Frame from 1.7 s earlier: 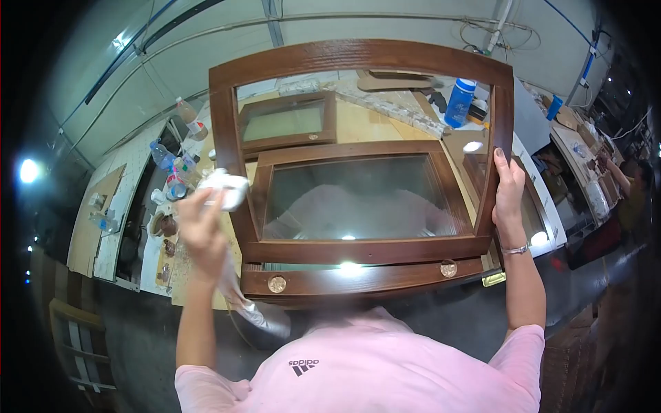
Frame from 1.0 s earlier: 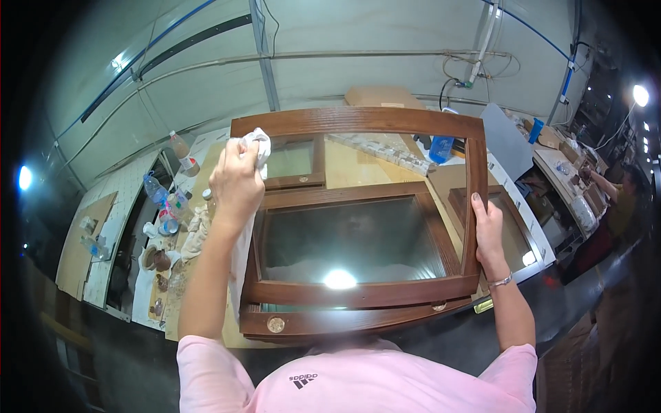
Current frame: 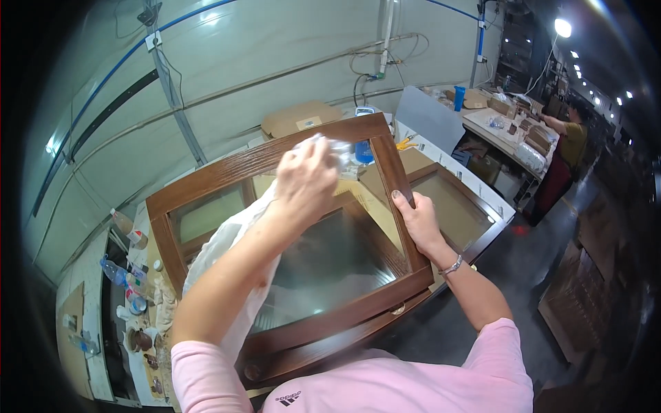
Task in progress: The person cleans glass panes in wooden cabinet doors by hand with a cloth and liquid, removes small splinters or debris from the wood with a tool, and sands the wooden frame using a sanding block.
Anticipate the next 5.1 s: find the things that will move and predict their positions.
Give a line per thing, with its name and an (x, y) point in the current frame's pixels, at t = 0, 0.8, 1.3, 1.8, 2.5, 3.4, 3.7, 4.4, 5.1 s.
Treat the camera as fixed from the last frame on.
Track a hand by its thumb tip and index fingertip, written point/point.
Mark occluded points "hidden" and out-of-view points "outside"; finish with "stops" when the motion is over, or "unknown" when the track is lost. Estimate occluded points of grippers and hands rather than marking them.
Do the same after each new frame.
large wooden cabinet door with glass pane: (299, 237) (291, 252) (303, 282) (308, 290) (318, 298) (312, 300) (312, 295) (317, 287) (315, 283)
white wiping cloth: (243, 232) (203, 351) (196, 336) (199, 342) (204, 277) (207, 271) (226, 290) (263, 270) (265, 243)
left hand: (325, 173)/(334, 155) (179, 276)/(191, 277) (176, 311)/(177, 309) (189, 306)/(185, 295) (204, 286)/(206, 280) (208, 282)/(210, 275) (282, 288)/(290, 279) (328, 241)/(332, 241) (331, 194)/(340, 191)
right hand: (393, 195)/(398, 208) (394, 197)/(391, 209) (370, 216)/(373, 228) (370, 226)/(394, 216) (376, 228)/(392, 224) (372, 229)/(389, 225) (372, 229)/(390, 222) (363, 230)/(380, 228) (354, 233)/(370, 227)

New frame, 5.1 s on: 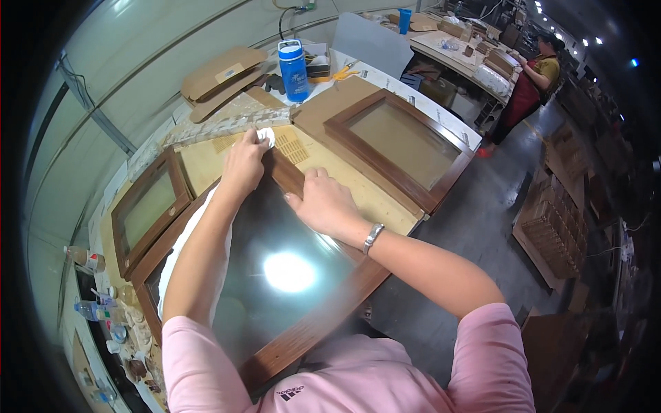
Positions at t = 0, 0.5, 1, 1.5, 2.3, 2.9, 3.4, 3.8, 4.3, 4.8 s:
large wooden cabinet door with glass pane: (263, 263) (266, 257) (268, 263) (242, 279) stops
white wiping cloth: (196, 232) (199, 261) (188, 269) (151, 362) (156, 370) (133, 333) (147, 345) (175, 358) (168, 348) (172, 344)
white-capped bottle of yellow liquid: (126, 296) (126, 296) (126, 296) (126, 296) (126, 296) (126, 296) (126, 296) (141, 289) (134, 312) (134, 293)
left hand: (258, 150)/(269, 143) (210, 192)/(221, 175) (238, 206)/(248, 193) (128, 357)/(115, 331) (152, 376)/(139, 369) (155, 375)/(155, 371) (156, 342)/(154, 332) (176, 364)/(172, 353) (157, 347)/(148, 332) (162, 344)/(155, 329)
right hand: (292, 197)/(312, 182) (302, 190)/(322, 177) (297, 189)/(318, 178) (231, 271)/(224, 245) (119, 347)/(128, 353) (90, 287)/(95, 289) (115, 337)/(121, 341) (138, 294)/(133, 272) (148, 317)/(137, 314) (149, 305)/(144, 302)

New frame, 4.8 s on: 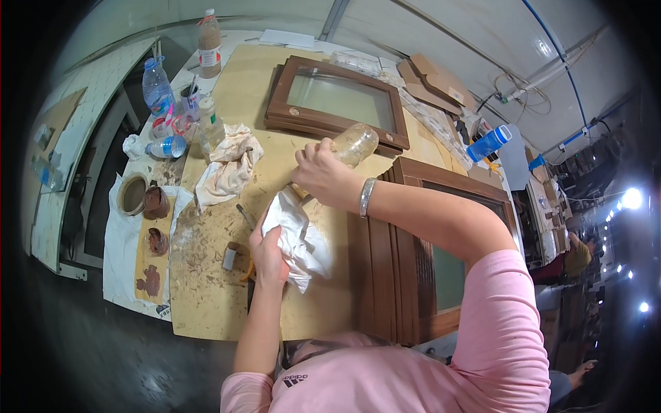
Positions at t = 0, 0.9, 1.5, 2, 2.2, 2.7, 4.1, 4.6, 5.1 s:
large wooden cabinet door with glass pane: (454, 258) (454, 258) (445, 257) (453, 252) (457, 250) (462, 254) (460, 248) (447, 246) (431, 248)
white wiping cloth: (296, 237) (286, 244) (390, 170) (415, 194) (412, 192) (429, 186) (465, 184) (428, 168) (429, 264)
white-capped bottle of yellow liquid: (339, 157) (277, 145) (293, 141) stops
left hand: (279, 226)/(278, 202) (276, 240)/(276, 209) (384, 195)/(412, 190) (399, 209)/(423, 205) (402, 213)/(417, 203) (423, 204)/(436, 194) (470, 201)/(481, 201) (414, 190)/(432, 189) (418, 278)/(439, 272)
right hand: (318, 179)/(316, 171) (269, 153)/(288, 138) (439, 160)/(442, 178) (441, 161)/(440, 176) (441, 160)/(439, 174) (436, 157)/(430, 166) (501, 206)/(495, 207) (502, 204)/(496, 205) (501, 198)/(497, 201)

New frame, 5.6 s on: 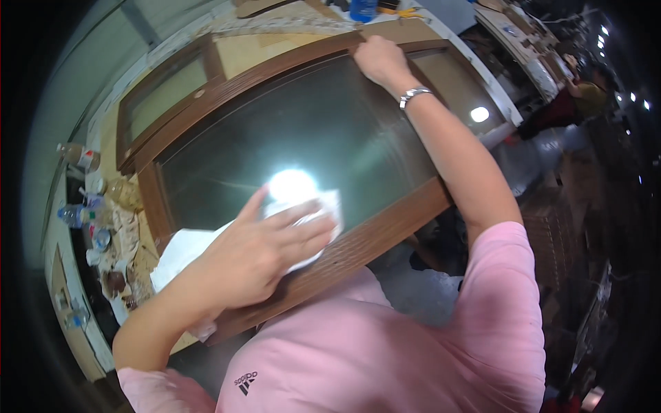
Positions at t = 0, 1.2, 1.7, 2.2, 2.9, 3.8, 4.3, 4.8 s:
large wooden cabinet door with glass pane: (294, 165) (306, 173) (304, 176) (299, 173) (300, 167) (295, 165) (278, 166) (286, 154)
white wiping cloth: (243, 243) (203, 141) (183, 150) (205, 123) (256, 132) (146, 190) (137, 192) (138, 184)
left hand: (277, 259)/(331, 235) (254, 138)/(270, 109) (250, 124)/(279, 109) (312, 76)/(343, 67) (338, 141)/(376, 126) (197, 152)/(198, 124) (200, 142)/(198, 116) (197, 140)/(196, 114)
right hand: (363, 49)/(367, 52) (356, 48)/(361, 58) (357, 48)/(362, 57) (352, 50)/(355, 58) (345, 48)/(345, 50) (402, 115)/(411, 114) (402, 113)/(414, 110) (401, 106)/(410, 103)

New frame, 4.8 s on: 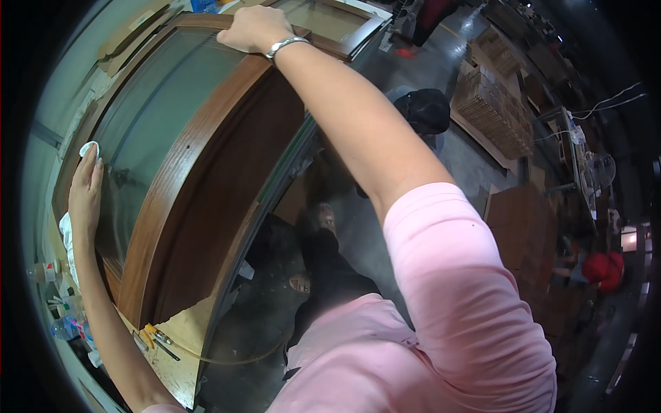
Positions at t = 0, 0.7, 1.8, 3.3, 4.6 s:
large wooden cabinet door with glass pane: (160, 129) (149, 126) (154, 126) (173, 148) (172, 139)
white wiping cloth: (68, 227) (68, 230) (68, 228) (74, 234) (81, 189)
left hand: (96, 163)/(91, 147) (93, 166)/(89, 150) (95, 165)/(92, 149) (101, 184)/(101, 162) (131, 123)/(149, 97)
right hand: (227, 33)/(240, 30) (222, 38)/(235, 36) (227, 39)/(237, 35) (233, 48)/(247, 25) (247, 39)/(237, 33)

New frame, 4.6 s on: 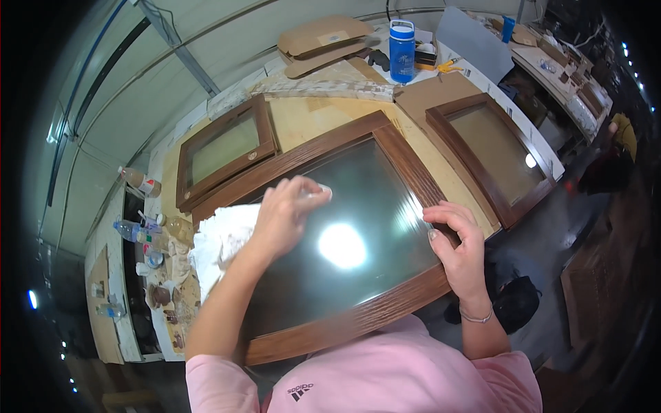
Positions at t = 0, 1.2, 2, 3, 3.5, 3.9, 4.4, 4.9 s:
white wiping cloth: (227, 237) hidden (216, 323) stops
yellow air blow gun with metal nozzle: (214, 310) (214, 310) (214, 310) (197, 301) (194, 311) (208, 368) (234, 394) (250, 400)
left hand: (298, 213)/(324, 201) (219, 234)/(231, 230) (217, 314)/(213, 311) (212, 324)/(195, 307) (206, 331)/(188, 312) (233, 393)/(212, 367) outside/(232, 392) outside/(245, 390)
right hand: (434, 235)/(429, 220) (442, 231)/(432, 221) (449, 217)/(440, 215) (438, 228)/(432, 218) (436, 231)/(430, 222) (434, 232)/(428, 222) (429, 237)/(422, 225) (385, 324)/(364, 296)

